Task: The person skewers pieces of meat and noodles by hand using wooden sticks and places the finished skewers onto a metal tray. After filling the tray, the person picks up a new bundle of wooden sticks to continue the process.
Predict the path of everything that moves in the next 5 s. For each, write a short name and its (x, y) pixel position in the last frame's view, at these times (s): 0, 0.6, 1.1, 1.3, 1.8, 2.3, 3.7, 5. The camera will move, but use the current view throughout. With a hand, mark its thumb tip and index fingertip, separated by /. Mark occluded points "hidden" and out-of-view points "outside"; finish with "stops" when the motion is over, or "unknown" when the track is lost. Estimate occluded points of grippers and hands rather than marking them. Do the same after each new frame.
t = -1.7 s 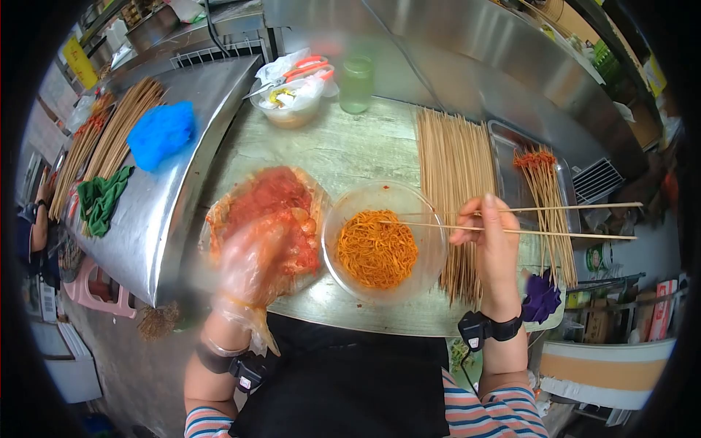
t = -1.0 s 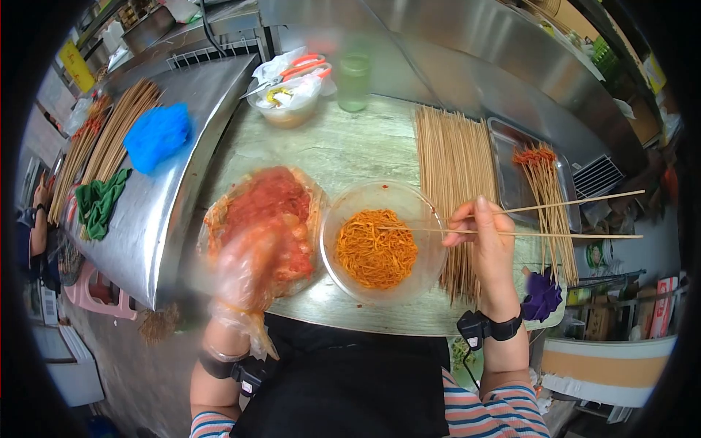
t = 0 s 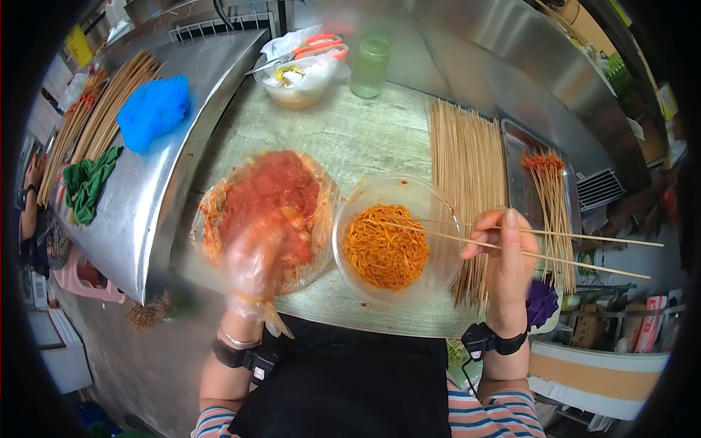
pair of wooden skewers: (526, 242) (503, 222) (515, 229) (518, 232) (505, 263) (487, 257) (479, 271) (480, 290)
slice of marinated red meat: (296, 245) (294, 248) (294, 245) (293, 246) (338, 258) (330, 260) (314, 272) (317, 267)
left hand: (274, 235)/(275, 221) (273, 240)/(277, 222) (273, 238)/(278, 221) (276, 237)/(282, 219) (286, 217)/(348, 220) (328, 269)/(340, 232) (311, 262)/(326, 247) (312, 250)/(325, 238)
right hand: (515, 211)/(483, 225) (480, 192)/(452, 212) (526, 203)/(495, 216) (537, 209)/(509, 219) (543, 236)/(504, 255) (517, 234)/(487, 246) (514, 241)/(478, 264) (494, 262)/(456, 288)

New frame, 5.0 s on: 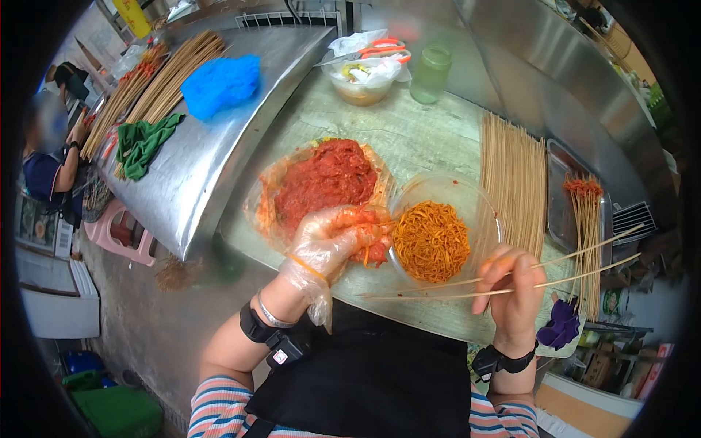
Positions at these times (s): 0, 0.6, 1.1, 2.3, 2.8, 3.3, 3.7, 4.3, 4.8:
pair of wooden skewers: (515, 280) (530, 276) (523, 266) (576, 254) (576, 249) (558, 239) (565, 246) (536, 277) (546, 264)
slice of marinated red meat: (370, 243) (367, 227) (362, 234) (363, 235) (368, 238) (370, 242) (381, 235) (385, 236) (375, 232)
small clump of orange noodles: hidden hidden hidden hidden hidden (444, 209) (449, 184) (393, 211) (384, 211)
left hand: (369, 226)/(380, 219) (339, 200)/(368, 198) (341, 214)/(365, 203) (352, 225)/(360, 210) (358, 223)/(368, 208) (362, 226)/(372, 208) (363, 200)/(384, 203) (353, 195)/(389, 194) (367, 217)/(381, 200)
right hand: (530, 255)/(494, 276) (541, 251)/(500, 257) (544, 242)/(502, 253) (585, 230)/(555, 234) (535, 212)/(509, 226) (564, 218)/(539, 225) (593, 231)/(566, 234) (559, 259)/(520, 262) (574, 250)/(542, 249)

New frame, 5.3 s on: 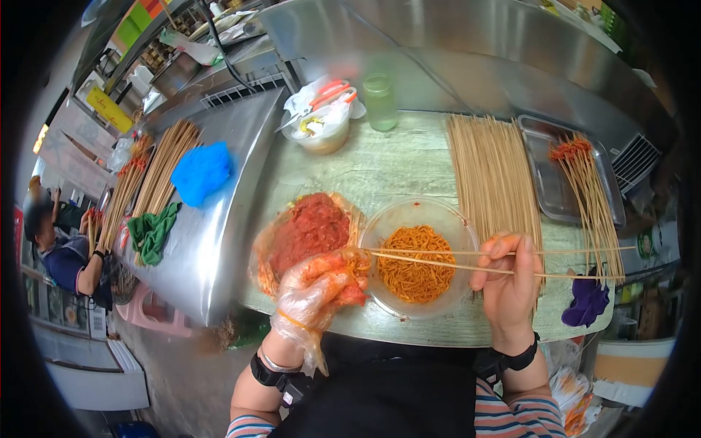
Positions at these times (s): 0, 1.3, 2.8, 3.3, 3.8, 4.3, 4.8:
pair of wooden skewers: (509, 263) (480, 244) (421, 303) (352, 335) (394, 272) (600, 194) (614, 194)
slice of marinated red meat: (352, 279) (355, 280) (280, 248) (258, 252) (272, 234) (568, 120) (591, 130)
left hand: (341, 274)/(349, 255) (354, 282)/(363, 270) (282, 246)/(288, 225) (272, 254)/(274, 231) (277, 242)/(275, 223) (291, 268)/(284, 249) (293, 263)/(282, 245)
right hand: (533, 239)/(497, 255) (507, 211)/(483, 232) (411, 300)/(398, 292) (341, 331)/(346, 314) (402, 261)/(393, 251) (615, 210)/(605, 196) (590, 178)/(579, 173)

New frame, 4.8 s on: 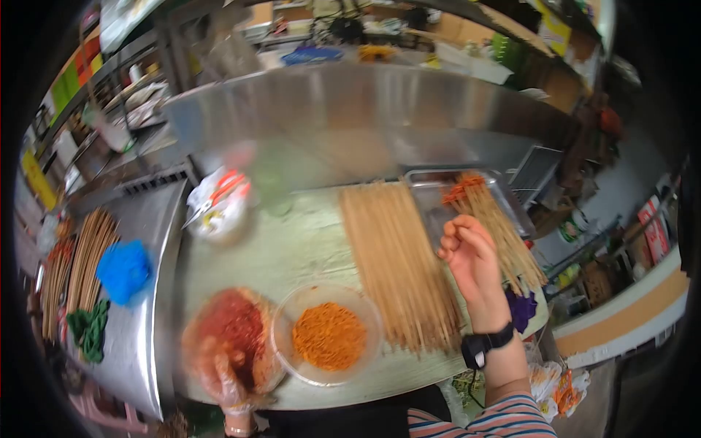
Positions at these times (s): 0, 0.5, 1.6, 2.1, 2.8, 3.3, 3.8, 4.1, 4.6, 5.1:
pair of wooden skewers: hidden hidden hidden hidden hidden hidden (427, 264) (447, 269) (381, 302) (416, 329)
right hand: (471, 225)/(459, 224) outside unknown

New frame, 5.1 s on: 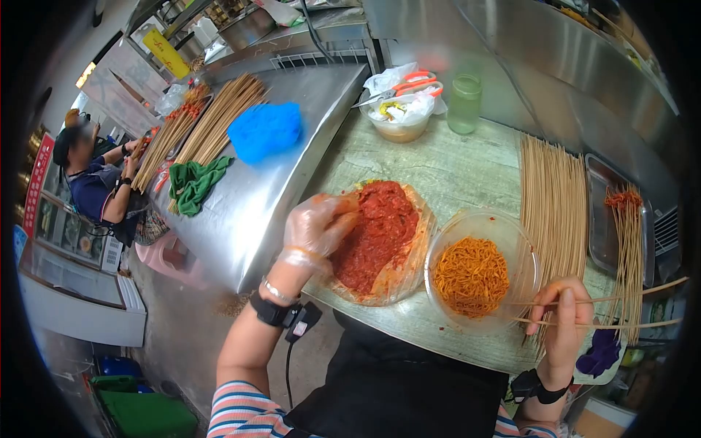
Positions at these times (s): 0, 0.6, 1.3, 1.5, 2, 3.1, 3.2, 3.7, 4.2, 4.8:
pair of wooden skewers: (586, 313) (589, 322) (581, 325) (579, 323) (606, 332) (595, 287) (593, 285) (603, 294) (575, 312) (574, 296)
slice of marinated red meat: hidden hidden (341, 210) (342, 230) (363, 263) (389, 272) (391, 274) (425, 271) (434, 272) (427, 273)
small clump of orange noodles: hidden hidden hidden hidden hidden (475, 247) (473, 243) (469, 244) (435, 275) (441, 262)
left hand: (352, 220)/(350, 209) (356, 205)/(350, 203) (342, 208)/(342, 211) (337, 220)/(345, 226) (357, 242)/(359, 237) (379, 256)/(386, 248) (384, 256)/(391, 248) (413, 244)/(433, 241) (445, 285)/(448, 260) (424, 263)/(429, 248)
right hand: (567, 286)/(547, 302) (583, 299)/(561, 310) (594, 302)/(572, 310) (593, 298)/(570, 306) (598, 298)/(572, 300) (593, 259)/(566, 268) (598, 259)/(572, 268) (623, 272)/(595, 278) (594, 292)/(556, 298) (595, 278)/(569, 286)

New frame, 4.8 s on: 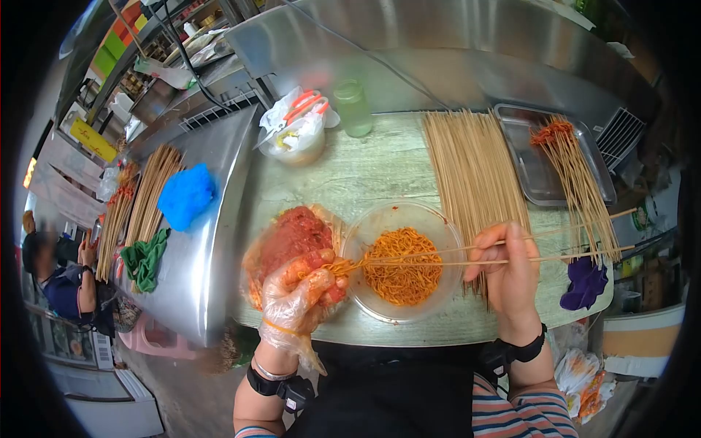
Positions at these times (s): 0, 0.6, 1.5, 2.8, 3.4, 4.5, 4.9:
pair of wooden skewers: (498, 252) (479, 259) (497, 262) (494, 223) (467, 333) (328, 340) (307, 340)
slice of marinated red meat: (332, 280) (349, 291) (344, 294) (339, 283) (294, 260) (272, 266) (254, 262)
small clump of orange noodles: (342, 267) (342, 281) (339, 285) (348, 270) hidden hidden hidden
left hand: (323, 273)/(328, 258) (344, 287)/(351, 263) (347, 289)/(348, 277) (324, 275)/(338, 260) (279, 261)/(284, 239) (262, 266)/(261, 249) (254, 262)/(252, 249)
right hand: (516, 225)/(487, 244) (502, 229)/(469, 252) (531, 226)/(493, 249) (489, 194)/(467, 222) (427, 322)/(411, 306) (330, 353)/(321, 346) (307, 351)/(297, 344)

